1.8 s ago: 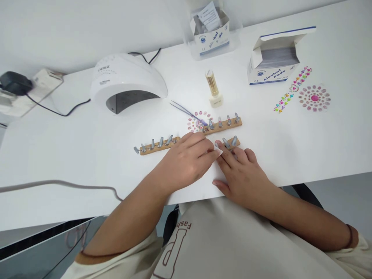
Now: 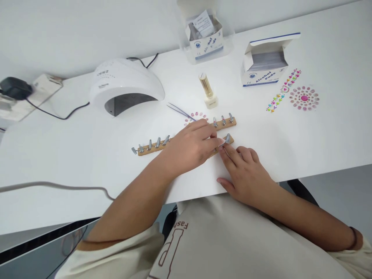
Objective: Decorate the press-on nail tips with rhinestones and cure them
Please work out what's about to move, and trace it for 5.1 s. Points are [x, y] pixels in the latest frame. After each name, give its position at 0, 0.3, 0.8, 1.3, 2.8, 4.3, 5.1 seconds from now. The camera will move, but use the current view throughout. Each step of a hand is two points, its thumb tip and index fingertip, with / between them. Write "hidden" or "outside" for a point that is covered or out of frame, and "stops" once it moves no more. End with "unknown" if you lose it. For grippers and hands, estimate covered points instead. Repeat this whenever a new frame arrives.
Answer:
left hand: [218, 144]/[221, 145] [219, 145]/[221, 146] [217, 146]/[221, 145] [214, 143]/[217, 143] [211, 144]/[215, 145] [223, 137]/[227, 140] [226, 135]/[224, 138]
right hand: [220, 177]/[220, 148] [217, 172]/[219, 147] [218, 172]/[219, 146] [217, 172]/[218, 145] [217, 172]/[217, 146] [224, 166]/[223, 140] [225, 166]/[223, 140]

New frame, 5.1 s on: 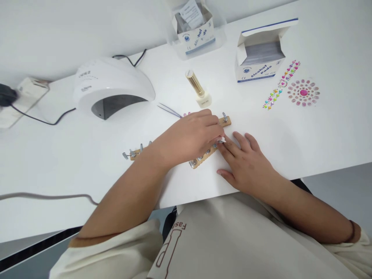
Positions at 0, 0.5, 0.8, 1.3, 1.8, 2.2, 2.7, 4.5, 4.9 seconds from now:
small white alcohol wipe: [223, 139] [222, 136] [220, 138] [217, 136] [222, 141] [221, 139] [219, 136] [138, 105] [171, 79]
left hand: [220, 136]/[219, 140] [216, 134]/[217, 138] [215, 137]/[218, 139] [215, 134]/[217, 137] [214, 138]/[219, 140] [212, 133]/[216, 137] [211, 138]/[215, 139] [132, 106]/[132, 107] [174, 87]/[175, 86]

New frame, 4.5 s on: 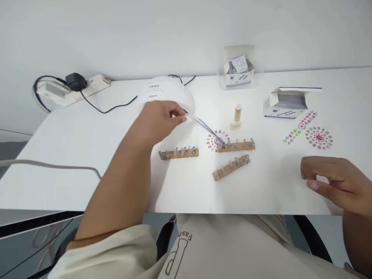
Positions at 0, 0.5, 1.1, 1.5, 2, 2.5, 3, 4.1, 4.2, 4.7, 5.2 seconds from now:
small white alcohol wipe: [188, 118] [216, 104] [236, 52] hidden hidden hidden hidden hidden hidden hidden hidden
purple tweezers: [210, 130] [210, 130] [210, 130] [210, 130] [210, 130] [210, 130] [210, 131] [285, 168] [284, 161] [294, 130] [284, 134]
wooden holder with decorated nail tips: [236, 146] [236, 146] [236, 146] [236, 146] [236, 146] [236, 146] [258, 133] [257, 130] stops
left hand: [185, 118]/[183, 119] [217, 111]/[216, 110] [235, 52]/[238, 51] unknown

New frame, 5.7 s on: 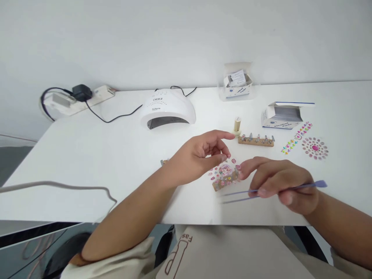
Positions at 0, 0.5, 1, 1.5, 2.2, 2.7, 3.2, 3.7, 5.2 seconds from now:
purple tweezers: [273, 191] [269, 189] [270, 191] [261, 191] [251, 202] [249, 205] [270, 186] [274, 185] [280, 183]
clear sheet of pink nail stickers: [225, 170] [230, 169] [229, 168] [223, 168] [226, 155] [230, 151] [231, 159] [232, 160] [234, 163]
left hand: [225, 158]/[234, 140] [222, 163]/[222, 134] [225, 169]/[224, 139] [218, 163]/[209, 123] [224, 166]/[210, 150] [228, 167]/[229, 168] [229, 170]/[226, 172] [235, 176]/[229, 175] [233, 175]/[239, 174]
right hand: [287, 206]/[260, 202] [274, 199]/[254, 195] [280, 203]/[258, 201] [271, 198]/[250, 197] [258, 215]/[239, 210] [254, 221]/[239, 214] [287, 201]/[263, 193] [278, 201]/[245, 188] [266, 188]/[261, 192]

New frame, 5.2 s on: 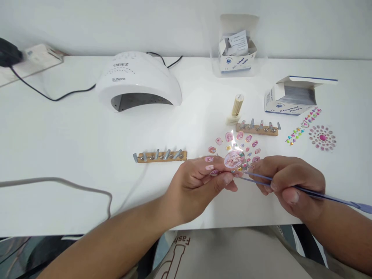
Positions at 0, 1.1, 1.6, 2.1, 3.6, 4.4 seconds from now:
purple tweezers: [305, 191] [300, 183] [300, 179] [300, 180] [300, 182] [301, 199]
clear sheet of pink nail stickers: [234, 159] [234, 162] [235, 165] [235, 165] [235, 166] [241, 165]
left hand: [234, 177]/[243, 176] [230, 181]/[248, 176] [230, 184]/[249, 178] [228, 185]/[247, 180] [232, 184]/[250, 183] [234, 182]/[244, 185]
right hand: [285, 199]/[277, 204] [287, 190]/[283, 201] [290, 186]/[286, 197] [289, 188]/[285, 198] [292, 190]/[286, 201] [320, 235]/[274, 208]

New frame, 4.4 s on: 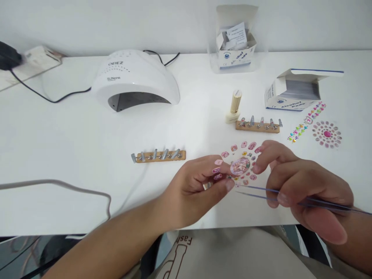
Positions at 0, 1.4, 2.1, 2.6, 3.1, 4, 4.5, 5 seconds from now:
purple tweezers: [303, 201] [298, 194] [298, 194] [298, 192] [298, 187] [304, 180] [323, 152] [298, 150]
clear sheet of pink nail stickers: [239, 165] [241, 166] [241, 169] [241, 170] [241, 169] [236, 154] [220, 137] [220, 137]
left hand: [232, 182]/[242, 186] [228, 182]/[240, 185] [228, 184]/[239, 188] [228, 184]/[241, 188] [229, 186]/[243, 186] [218, 161]/[226, 162] [236, 192]/[236, 151] [242, 168]/[248, 161]
right hand: [325, 242]/[275, 210] [292, 212]/[281, 216] [294, 209]/[282, 216] [296, 201]/[278, 211] [305, 200]/[273, 205] [317, 180]/[294, 187] [305, 150]/[299, 159] [285, 146]/[281, 157]

